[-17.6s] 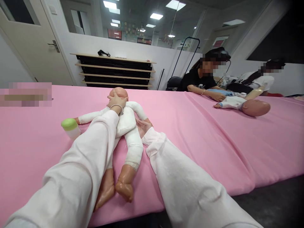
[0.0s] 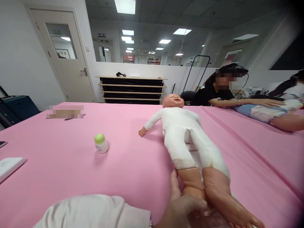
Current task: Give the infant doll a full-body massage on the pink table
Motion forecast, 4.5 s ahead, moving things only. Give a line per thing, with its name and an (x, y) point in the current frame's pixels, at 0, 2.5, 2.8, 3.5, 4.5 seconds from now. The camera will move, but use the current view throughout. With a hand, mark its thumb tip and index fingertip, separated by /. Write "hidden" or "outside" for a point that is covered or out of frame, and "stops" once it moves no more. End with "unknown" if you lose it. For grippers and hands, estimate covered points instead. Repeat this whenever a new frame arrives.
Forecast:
infant doll with white cloth body: (184, 130) (142, 140) stops
left hand: (207, 200)/(202, 172) (150, 197)/(145, 185) (130, 184)/(118, 170) (141, 106)/(139, 105) (139, 109)/(140, 107)

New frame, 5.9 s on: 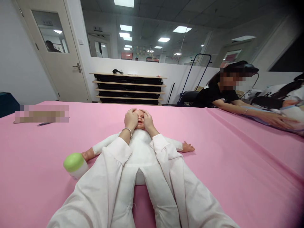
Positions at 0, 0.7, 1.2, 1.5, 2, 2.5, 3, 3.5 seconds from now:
left hand: (134, 113)/(137, 109) (133, 113)/(136, 109) (136, 113)/(137, 109) (133, 113)/(136, 109) (133, 112)/(134, 108) (142, 126)/(132, 112) (139, 125)/(131, 113) (141, 127)/(132, 113)
right hand: (144, 114)/(139, 110) (144, 115)/(139, 110) (141, 113)/(139, 110) (144, 115)/(139, 110) (143, 112)/(142, 109) (139, 124)/(145, 115) (141, 122)/(145, 116) (141, 122)/(144, 116)

